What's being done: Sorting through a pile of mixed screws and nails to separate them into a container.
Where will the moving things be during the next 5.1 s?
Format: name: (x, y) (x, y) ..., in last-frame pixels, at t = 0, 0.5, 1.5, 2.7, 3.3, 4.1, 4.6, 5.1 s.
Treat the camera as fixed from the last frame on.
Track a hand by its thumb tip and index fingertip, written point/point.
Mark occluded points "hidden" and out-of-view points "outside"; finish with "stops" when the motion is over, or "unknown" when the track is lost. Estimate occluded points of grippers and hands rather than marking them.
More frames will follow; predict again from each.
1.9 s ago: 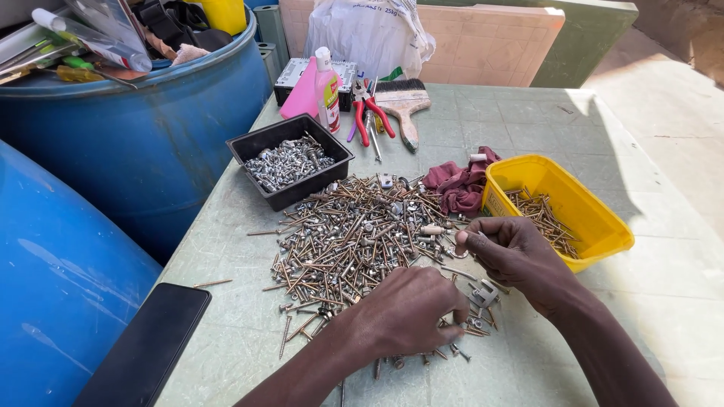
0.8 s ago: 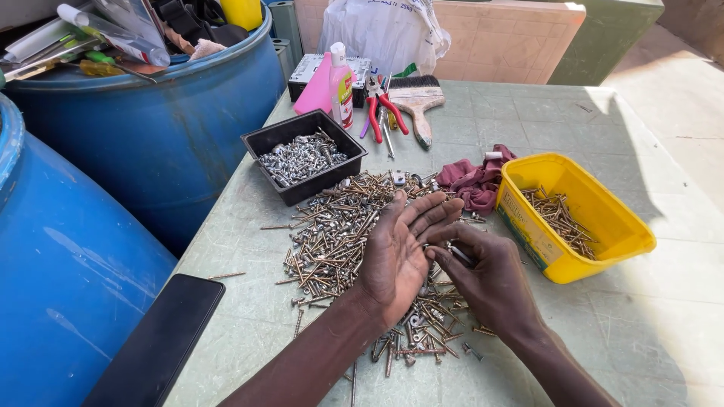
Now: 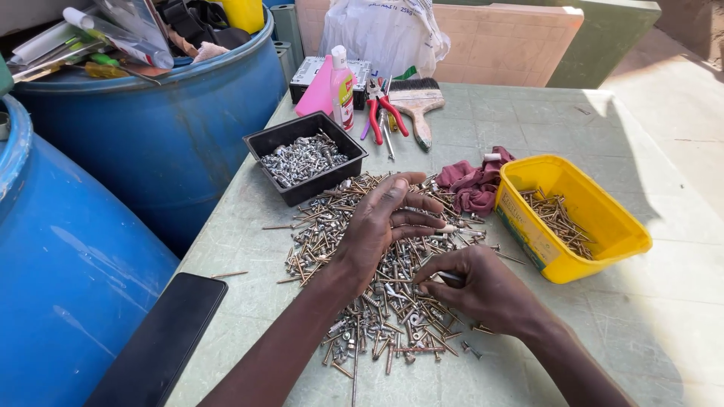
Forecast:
small bunch of silver screws: (450, 277) (454, 277) (462, 277) hidden (452, 271) (476, 249) (476, 254) (477, 260)
left hand: (402, 181)/(425, 177) (421, 230)/(425, 238) (382, 303)/(387, 300) (405, 249)/(394, 263) (399, 286)/(398, 301) (402, 273)/(412, 272) (412, 291)/(421, 300) (422, 287)/(428, 282)
right hand: (423, 290)/(411, 287) (448, 247)/(447, 253) (420, 291)/(418, 297) (463, 261)/(458, 270) (420, 280)/(416, 283) (483, 232)/(466, 235) (463, 221)/(482, 255) (450, 239)/(469, 264)

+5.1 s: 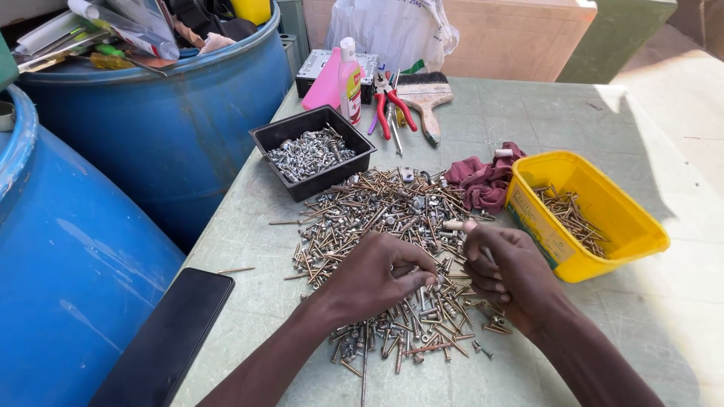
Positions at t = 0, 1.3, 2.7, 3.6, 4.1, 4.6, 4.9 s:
small bunch of silver screws: (489, 256) (471, 250) hidden hidden hidden hidden hidden
left hand: (433, 282)/(439, 277) (392, 245)/(401, 249) (415, 234)/(417, 173) (358, 211)/(360, 172) (399, 258)/(393, 235) (398, 263)/(405, 246) (399, 261)/(417, 229)
right hand: (462, 234)/(481, 259) (438, 247)/(434, 254) (413, 224)/(409, 242) (380, 167)/(372, 155) (418, 271)/(415, 273) (440, 243)/(427, 215) (433, 245)/(411, 219)

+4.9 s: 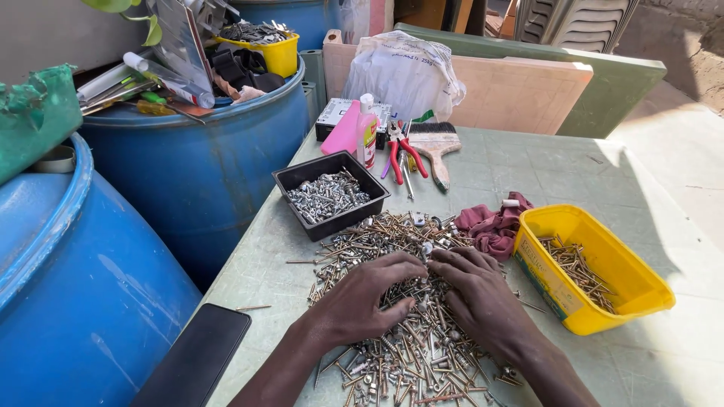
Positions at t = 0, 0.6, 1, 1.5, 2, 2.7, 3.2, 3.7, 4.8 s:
handful of short silver screws: hidden hidden hidden (490, 287) hidden hidden (471, 277) hidden hidden
left hand: (413, 303)/(431, 273) (426, 310)/(421, 299) (429, 276)/(443, 275) (425, 301)/(430, 299) (436, 299)/(437, 292) (432, 272)/(435, 273) (428, 254)/(432, 259) (433, 255)/(428, 265) (406, 251)/(412, 250)
right hand: (444, 288)/(423, 261) (463, 294)/(453, 290) (450, 309)/(446, 286) (492, 269)/(483, 257) (458, 274)/(455, 282) (438, 319)/(445, 323) (473, 269)/(457, 273) (452, 272)/(450, 269) (427, 274)/(421, 273)

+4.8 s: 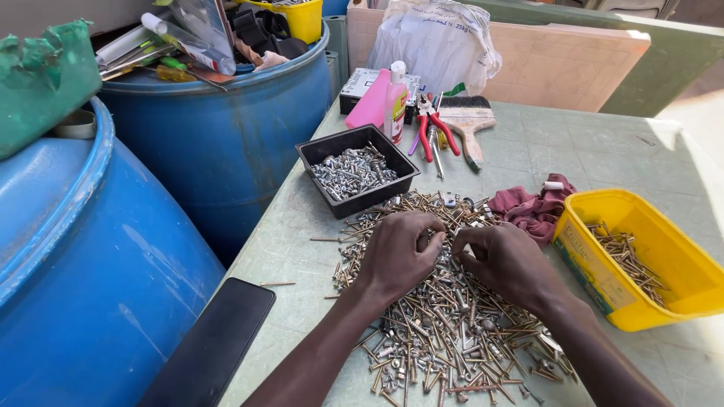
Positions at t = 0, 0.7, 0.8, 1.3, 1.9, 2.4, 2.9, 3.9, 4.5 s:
left hand: (440, 235)/(447, 234) (438, 242)/(447, 240) (439, 242)/(449, 241) (427, 234)/(438, 232) (427, 252)/(437, 248) (418, 210)/(425, 213) (421, 209)/(424, 193) (426, 232)/(441, 227) (414, 226)/(429, 223)
right hand: (460, 261)/(454, 259) (462, 262)/(453, 258) (462, 263)/(453, 259) (473, 259)/(465, 257) (480, 231)/(482, 242) (454, 266)/(446, 260) (468, 245)/(461, 245) (468, 255)/(462, 248) (471, 243)/(471, 243)

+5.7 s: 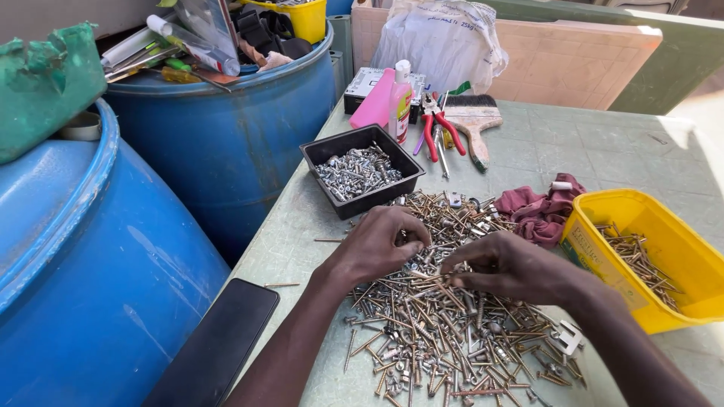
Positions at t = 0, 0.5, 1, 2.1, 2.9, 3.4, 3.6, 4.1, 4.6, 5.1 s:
left hand: (417, 245)/(430, 250) (415, 258)/(417, 253) (403, 254)/(412, 255) (386, 201)/(393, 224) (393, 258)/(399, 260) (381, 246)/(388, 241) (385, 256)/(394, 256) (382, 270)/(387, 272) (387, 257)/(385, 261) (379, 216)/(384, 219)
right hand: (448, 275)/(427, 271) (474, 251)/(452, 235) (430, 267)/(408, 257) (408, 279)/(404, 280) (416, 257)/(404, 257) (400, 275)/(400, 276) (395, 273)/(392, 273) (439, 210)/(424, 230) (402, 287)/(384, 285) (440, 218)/(428, 238)

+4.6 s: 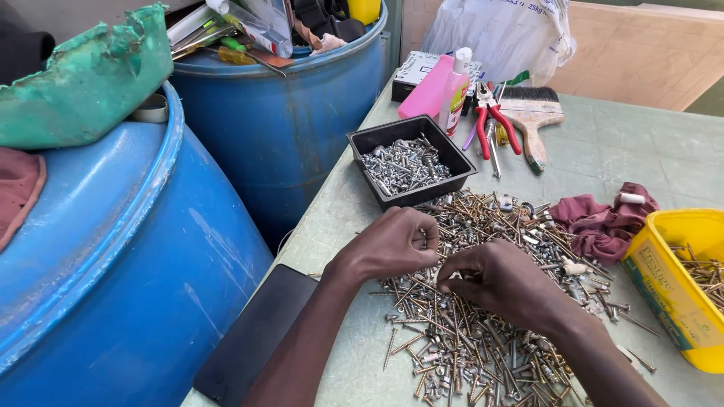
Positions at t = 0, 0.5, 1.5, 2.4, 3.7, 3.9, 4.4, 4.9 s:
handful of short silver screws: (500, 250) (501, 253) (485, 254) hidden hidden hidden hidden hidden
round silver metal cap: (518, 268) (520, 269) (504, 278) hidden hidden hidden hidden hidden
left hand: (434, 255)/(433, 260) (430, 213)/(434, 216) (436, 206)/(429, 212) (458, 213)/(471, 189) (422, 183)/(441, 174) (412, 181)/(433, 169) (404, 181)/(422, 181) (418, 198)/(431, 205)
right hand: (446, 287)/(427, 283) (494, 221)/(478, 240) (486, 226)/(466, 242) (479, 199)/(469, 211) (481, 274)/(439, 251) (452, 256)/(416, 231) (432, 244)/(422, 242) (439, 218)/(426, 216)

